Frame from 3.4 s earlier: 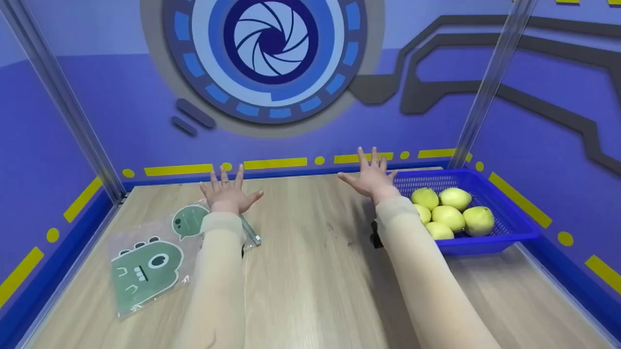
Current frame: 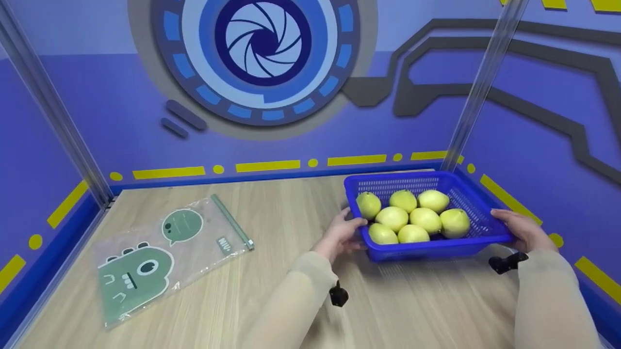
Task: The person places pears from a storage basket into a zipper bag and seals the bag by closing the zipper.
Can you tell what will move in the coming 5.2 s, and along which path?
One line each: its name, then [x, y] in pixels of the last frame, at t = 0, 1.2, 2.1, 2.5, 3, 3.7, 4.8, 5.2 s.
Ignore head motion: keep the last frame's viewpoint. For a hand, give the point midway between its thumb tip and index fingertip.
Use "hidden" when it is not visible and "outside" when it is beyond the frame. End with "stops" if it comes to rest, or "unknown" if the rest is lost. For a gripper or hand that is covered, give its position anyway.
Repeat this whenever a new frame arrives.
blue plastic basket: [425, 217] [355, 221] [327, 227] stops
clear zipper bag with green dinosaur print: [173, 256] [173, 256] [173, 256] [173, 256] [171, 257] hidden [163, 269] [165, 260]
left hand: [362, 218] [293, 225] [262, 232] [235, 227] [209, 249] unknown

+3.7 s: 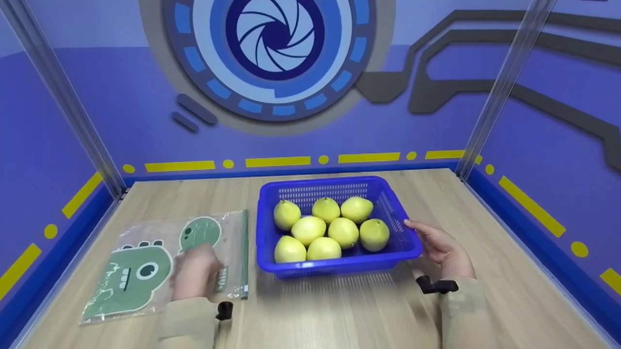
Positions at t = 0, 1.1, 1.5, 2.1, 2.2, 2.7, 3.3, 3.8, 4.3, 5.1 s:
clear zipper bag with green dinosaur print: hidden [170, 264] [172, 256] [186, 249] [187, 248] [197, 246] [199, 246] [209, 245] stops
right hand: [403, 225] [402, 225] [403, 224] [404, 201] [390, 197] [268, 222] [258, 225] [279, 223] [277, 225] [314, 240]

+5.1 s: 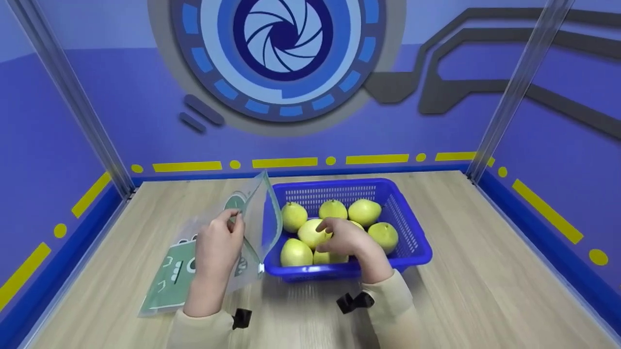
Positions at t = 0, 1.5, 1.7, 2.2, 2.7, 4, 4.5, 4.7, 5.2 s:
clear zipper bag with green dinosaur print: [212, 250] [211, 251] [210, 251] [210, 251] [213, 254] [213, 252] [222, 258] stops
yellow-green pear: [329, 256] [326, 247] [322, 238] [304, 218] [279, 228] [265, 234] [235, 276] [236, 267] [236, 268]
left hand: [245, 218] [248, 218] [248, 219] [254, 221] [262, 224] [250, 221] [244, 220] stops
right hand: [321, 244] [322, 249] [318, 239] [305, 214] [280, 225] [267, 237] [278, 230] [286, 225] [295, 235]

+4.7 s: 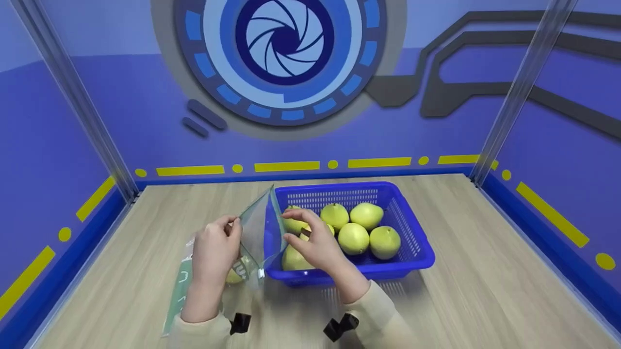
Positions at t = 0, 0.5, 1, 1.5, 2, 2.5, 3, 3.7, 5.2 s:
yellow-green pear: [295, 258] [295, 258] [295, 258] [290, 256] [289, 255] [292, 248] [300, 239] [291, 222] [239, 274]
right hand: [288, 229] [297, 239] [296, 253] [294, 258] [293, 257] [295, 249] [301, 237] [293, 219] [258, 239]

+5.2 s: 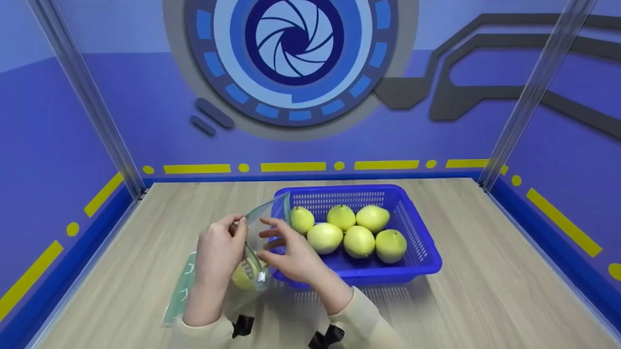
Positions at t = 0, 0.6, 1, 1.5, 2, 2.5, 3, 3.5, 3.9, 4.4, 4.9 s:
yellow-green pear: [390, 246] [390, 246] [390, 246] [390, 246] [390, 246] [390, 246] [390, 246] [383, 250] [383, 248] [381, 240] [364, 229]
right hand: [263, 239] [275, 227] [292, 222] [317, 218] [358, 219] [377, 232] [382, 245] [383, 251] [381, 247] [376, 237] [362, 226]

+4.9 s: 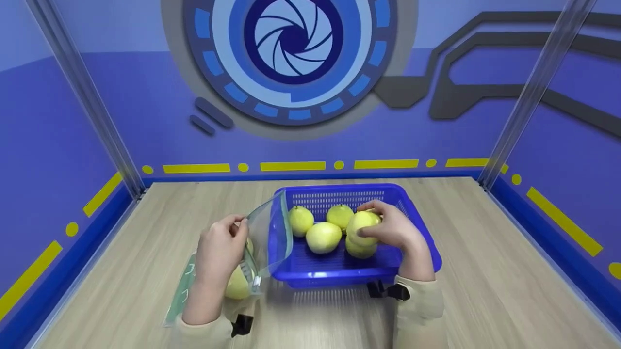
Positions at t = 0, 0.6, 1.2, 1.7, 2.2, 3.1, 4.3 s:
yellow-green pear: [363, 229] [349, 223] [327, 222] [308, 224] [283, 236] [255, 249] [254, 242]
right hand: [361, 225] [347, 220] [327, 219] [308, 221] [283, 232] [260, 241] [299, 219]

